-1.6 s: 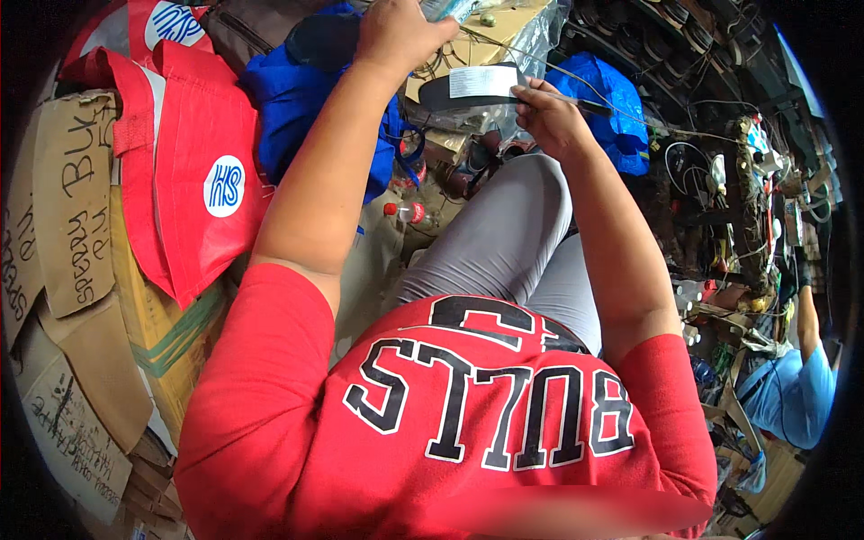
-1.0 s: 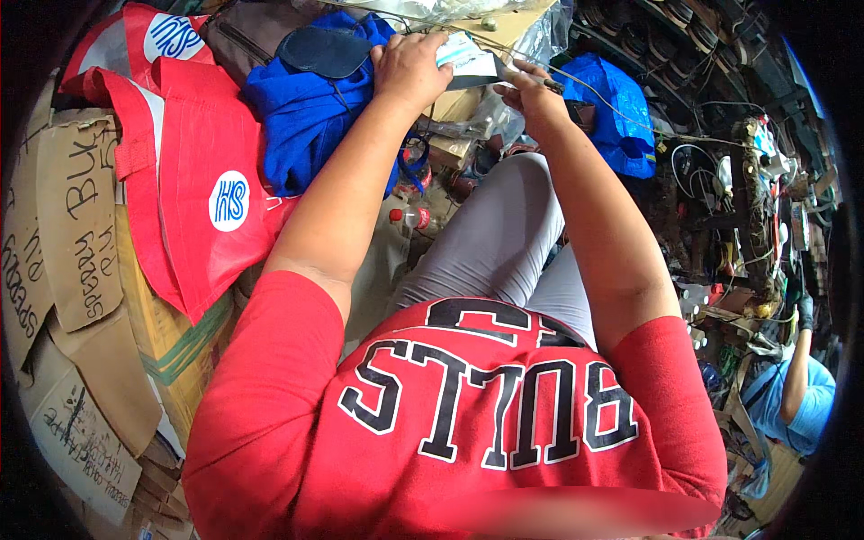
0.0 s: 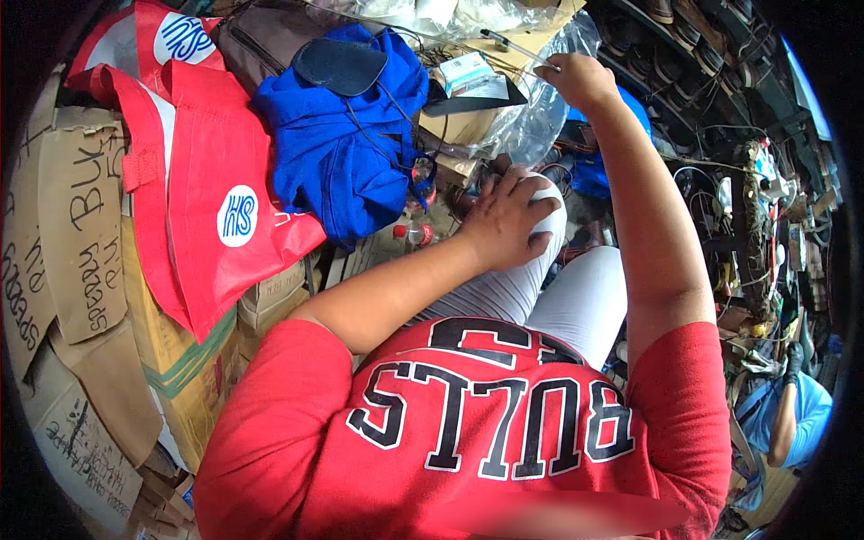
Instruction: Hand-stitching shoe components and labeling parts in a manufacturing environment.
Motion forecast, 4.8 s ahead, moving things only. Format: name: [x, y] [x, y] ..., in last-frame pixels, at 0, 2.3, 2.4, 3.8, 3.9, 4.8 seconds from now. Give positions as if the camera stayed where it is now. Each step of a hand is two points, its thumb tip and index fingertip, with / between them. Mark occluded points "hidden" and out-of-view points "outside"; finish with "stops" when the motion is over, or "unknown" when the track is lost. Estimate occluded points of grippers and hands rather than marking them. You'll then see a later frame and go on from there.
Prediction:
brown and navy leather shoe upper: hidden hidden hidden [595, 176] [614, 208] [580, 340]
left hand: [541, 239]/[556, 205] [495, 254]/[496, 245] [493, 254]/[494, 246] [609, 236]/[602, 219] [623, 280]/[619, 261] [612, 232]/[609, 223]
right hand: [536, 69]/[549, 67] [648, 383]/[664, 372] [648, 387]/[664, 376] [645, 354]/[658, 344] [652, 344]/[651, 324] [627, 334]/[613, 325]

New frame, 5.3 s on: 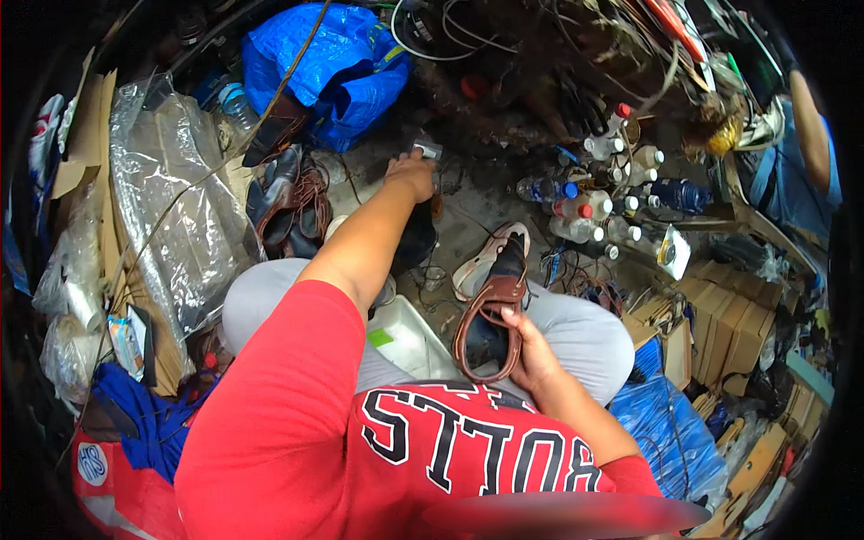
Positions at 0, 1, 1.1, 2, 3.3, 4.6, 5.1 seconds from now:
brown and navy leather shoe upper: [494, 308] [459, 224] stops
brown and navy leather shoe upper: [417, 235] [405, 173] [410, 170] [405, 196] stops
small clear plastic jar: [428, 150] [428, 150] [428, 150] [450, 251] [462, 231] [419, 313] [74, 293]
red jar lid: [474, 86] [474, 86] [474, 86] hidden [441, 182] [393, 362] [66, 352]
left hand: [431, 188]/[431, 169] [440, 180]/[444, 167] [447, 191]/[455, 174] [442, 172]/[440, 160] [449, 186]/[439, 155] [404, 359]/[398, 323] [82, 314]/[58, 313]
right hand: [506, 311]/[485, 307] [489, 312]/[470, 307] [489, 302]/[477, 292] [471, 270]/[452, 269] [452, 284]/[463, 244] [420, 373]/[389, 331] [420, 361]/[404, 320]

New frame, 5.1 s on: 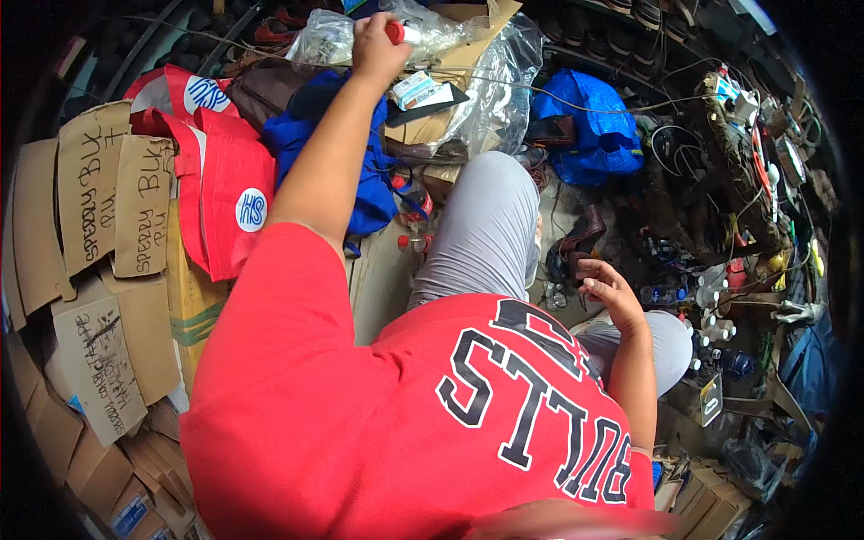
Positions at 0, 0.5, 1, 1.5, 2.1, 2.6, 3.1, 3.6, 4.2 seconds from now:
brown and navy leather shoe upper: [581, 236] [581, 236] [581, 236] [581, 236] [581, 236] [578, 234] [596, 212] [654, 221] [660, 274]
small clear plastic jar: [404, 36] [397, 65] [395, 69] stops
red jar lid: [393, 31] [388, 50] [383, 69] [378, 87] stops
left hand: [410, 45]/[402, 22] [397, 82]/[391, 54] [465, 78]/[461, 52] [590, 226]/[592, 215] [556, 246]/[561, 245] [562, 244]/[565, 247] [577, 216]/[588, 213] [611, 232]/[626, 220] [629, 258]/[634, 234]
right hand: [588, 282]/[582, 264] [581, 286]/[578, 270] [600, 274]/[594, 266] [669, 324]/[675, 324] [672, 345]/[675, 348] [674, 353]/[676, 358] [681, 345]/[683, 351] [660, 295]/[669, 290] [645, 338]/[646, 349]

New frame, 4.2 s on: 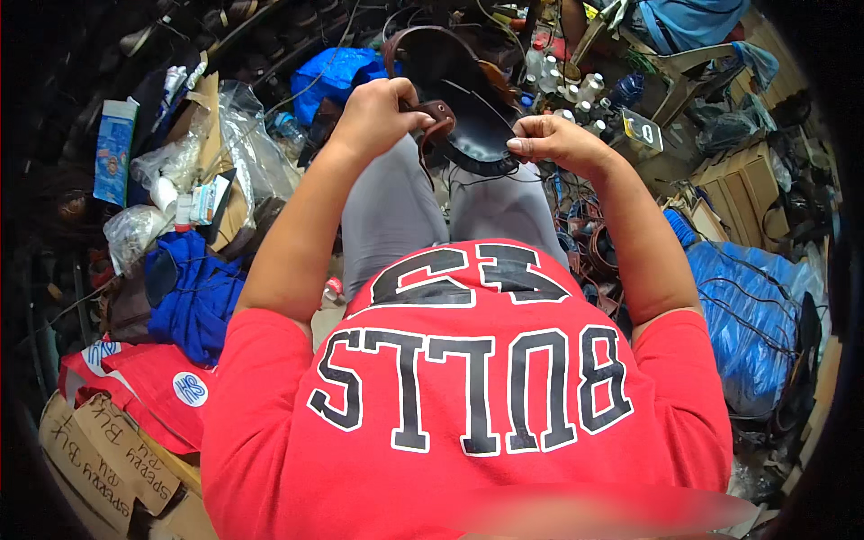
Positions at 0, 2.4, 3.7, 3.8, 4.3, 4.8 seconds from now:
brown and navy leather shoe upper: [456, 101] [474, 140] [475, 152] stops
left hand: [426, 122]/[409, 106] outside/[403, 2] [501, 143]/[501, 145] [500, 145]/[503, 146] [494, 152]/[505, 151] [494, 155]/[506, 153]
right hand: [506, 148]/[522, 154] [501, 153]/[518, 156] [812, 173]/[809, 167] [702, 135]/[695, 119] [531, 160]/[523, 155] [526, 166]/[518, 160]

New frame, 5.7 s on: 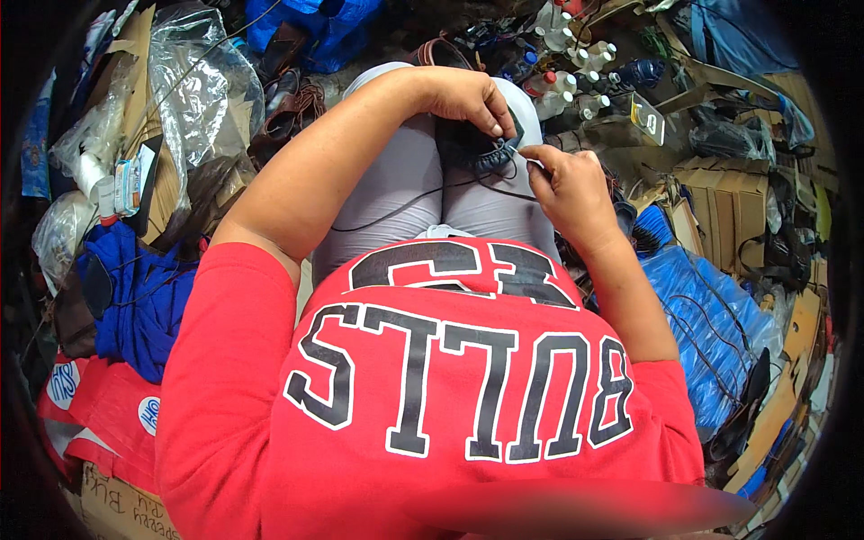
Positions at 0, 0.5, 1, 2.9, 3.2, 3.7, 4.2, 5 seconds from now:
brown and navy leather shoe upper: [473, 132] [472, 131] [471, 132] [479, 113] [482, 114] [482, 114] [483, 119] [480, 113]
stitching needle with dark thread: [513, 150] [508, 145] [510, 148] [494, 142] [492, 142] [490, 144] hidden hidden
left hand: [495, 138]/[508, 136] [494, 139]/[507, 139] [500, 139]/[511, 136] [458, 138]/[478, 133] [459, 137]/[479, 135] [462, 138]/[480, 136] [481, 136]/[496, 135] [480, 149]/[482, 139]
right hand: [535, 170]/[526, 159] [529, 160]/[520, 151] [534, 164]/[521, 152] [533, 174]/[517, 157] [535, 163]/[515, 152] [535, 161]/[515, 150] [528, 160]/[511, 148] [513, 159]/[508, 144]

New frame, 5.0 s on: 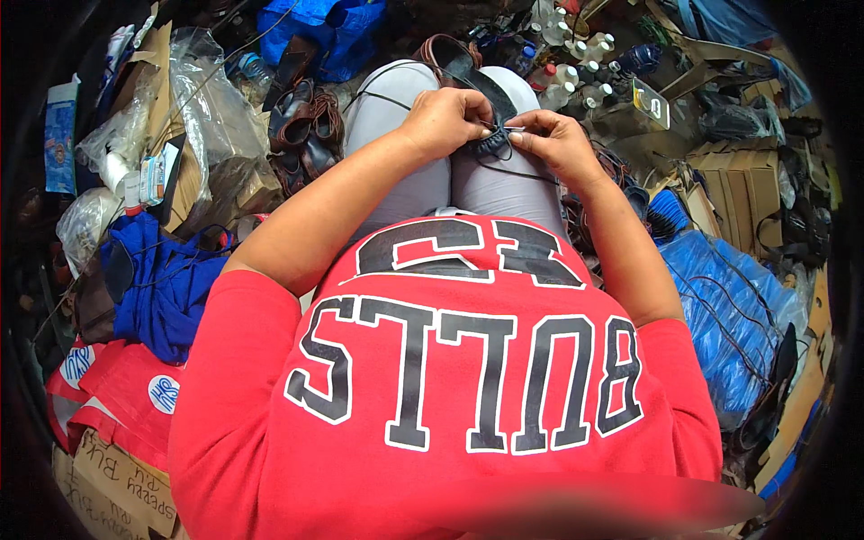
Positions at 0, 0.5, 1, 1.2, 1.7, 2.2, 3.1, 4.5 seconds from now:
stitching needle with dark thread: hidden hidden [486, 126] [484, 125] [481, 122] [425, 97] [307, 62] [420, 105]
stitching needle with dark thread: [513, 130] [516, 134] [515, 136] [516, 131] [515, 127] [565, 112] [625, 147] [546, 134]
left hand: [481, 134]/[482, 124] [476, 127]/[487, 120] [475, 131]/[480, 121] [480, 132]/[484, 121] [464, 119]/[466, 113] [485, 126]/[488, 122] [291, 64]/[291, 67] [423, 112]/[409, 113]
right hand: [512, 140]/[507, 126] [523, 144]/[512, 129] [520, 148]/[511, 125] [515, 141]/[509, 125] [523, 136]/[527, 134] [569, 117]/[572, 115] [627, 146]/[623, 147] [542, 134]/[549, 146]

